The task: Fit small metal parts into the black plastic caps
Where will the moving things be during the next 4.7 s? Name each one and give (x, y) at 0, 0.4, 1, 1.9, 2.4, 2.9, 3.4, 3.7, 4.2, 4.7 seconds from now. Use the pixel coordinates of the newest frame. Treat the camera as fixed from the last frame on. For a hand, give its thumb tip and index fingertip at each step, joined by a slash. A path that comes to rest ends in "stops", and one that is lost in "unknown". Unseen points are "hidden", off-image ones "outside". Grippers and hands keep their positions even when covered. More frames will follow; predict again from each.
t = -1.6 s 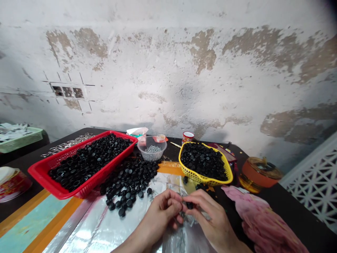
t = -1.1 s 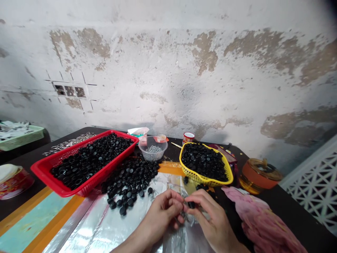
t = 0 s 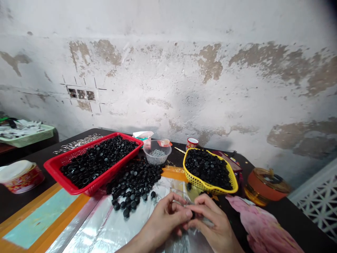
black plastic cap base: hidden hidden hidden (192, 203) (193, 205) (191, 208) (189, 213) (188, 214) (192, 208) (190, 207)
left hand: (194, 211)/(186, 207) (186, 200)/(181, 195) (128, 163)/(129, 157) (164, 196)/(166, 199) (176, 207)/(182, 211) (189, 213)/(188, 205) (184, 213)/(182, 199) (185, 214)/(182, 197) (187, 213)/(184, 195) (189, 212)/(189, 205)
right hand: (188, 217)/(185, 210) (200, 205)/(194, 201) (206, 203)/(200, 207) (194, 204)/(190, 199) (195, 207)/(191, 203) (191, 211)/(189, 205) (188, 215)/(188, 210) (188, 217)/(187, 213) (192, 211)/(190, 206) (191, 208)/(188, 204)

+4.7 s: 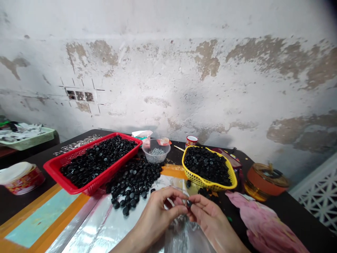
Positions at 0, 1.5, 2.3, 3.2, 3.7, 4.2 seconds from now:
left hand: (188, 208)/(188, 201) (187, 205)/(187, 206) (186, 206)/(188, 207) (139, 165)/(144, 162) (105, 164)/(104, 161) (164, 185)/(162, 180)

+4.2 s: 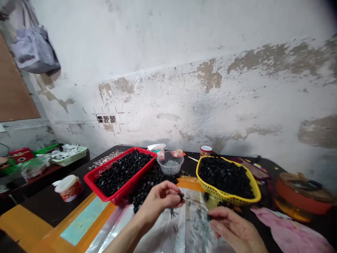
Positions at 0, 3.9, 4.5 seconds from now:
round black plastic cap: (181, 196) (177, 190) (196, 214)
left hand: (180, 194)/(178, 190) (179, 194)/(177, 187) (198, 216)/(197, 206)

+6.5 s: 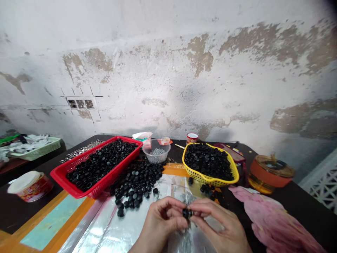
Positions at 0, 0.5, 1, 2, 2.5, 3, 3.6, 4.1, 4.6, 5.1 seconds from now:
black plastic cap base: (190, 213) (189, 213) (188, 214) (188, 211) (188, 212) (190, 207) (196, 197) (193, 207) (190, 213) (188, 214)
round black plastic cap: (185, 212) (185, 212) (185, 212) (185, 212) (185, 212) (181, 206) (178, 202) (182, 208) (185, 211) (184, 212)
left hand: (190, 222)/(184, 209) (189, 217)/(186, 207) (189, 217)/(186, 208) (188, 213)/(186, 211) (189, 214)/(186, 211) (185, 209)/(181, 204) (182, 205)/(179, 201) (186, 214)/(181, 204) (188, 217)/(183, 205) (189, 219)/(184, 208)
right hand: (194, 217)/(190, 211) (191, 216)/(190, 213) (191, 216)/(189, 216) (190, 212)/(188, 212) (190, 213)/(188, 212) (192, 211)/(191, 208) (198, 199)/(195, 193) (193, 209)/(192, 205) (193, 216)/(188, 214) (191, 216)/(186, 214)

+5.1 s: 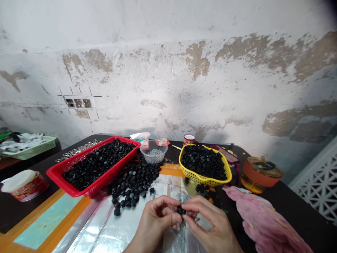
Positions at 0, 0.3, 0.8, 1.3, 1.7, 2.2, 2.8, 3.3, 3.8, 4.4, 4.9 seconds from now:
left hand: (184, 216)/(179, 206) (184, 217)/(179, 208) (184, 219)/(178, 210) (183, 213)/(181, 208) (182, 214)/(180, 208) (184, 217)/(180, 210) (184, 216)/(184, 209) (184, 217)/(183, 212) (182, 213)/(184, 211) (179, 207)/(183, 201) (177, 206)/(176, 197)
right hand: (186, 214)/(181, 212) (185, 214)/(183, 210) (183, 215)/(184, 216) (183, 213)/(185, 214) (183, 213)/(183, 214) (185, 216)/(183, 216) (183, 218)/(185, 216) (182, 219)/(184, 214) (185, 217)/(178, 205) (185, 210)/(176, 195) (185, 212)/(176, 206)

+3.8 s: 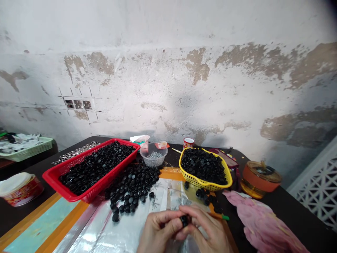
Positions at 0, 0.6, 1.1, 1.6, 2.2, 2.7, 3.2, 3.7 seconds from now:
black plastic cap base: (185, 221) (182, 214) (182, 216) (183, 220) (187, 215) (188, 221) (187, 223) (186, 215)
round black plastic cap: (184, 220) (181, 213) (182, 216) (183, 220) (187, 214) (187, 221) (187, 223) (185, 215)
left hand: (184, 219)/(185, 217) (180, 213)/(184, 206) (179, 211)/(176, 202) (181, 218)/(180, 201) (175, 210)/(178, 207) (176, 211)/(179, 209) (176, 210)/(178, 208) (175, 208)/(176, 207)
right hand: (186, 224)/(179, 210) (186, 215)/(178, 200) (186, 218)/(177, 212) (188, 223)/(177, 219) (190, 217)/(181, 215) (191, 221)/(183, 222) (185, 223)/(183, 223) (189, 215)/(180, 213)

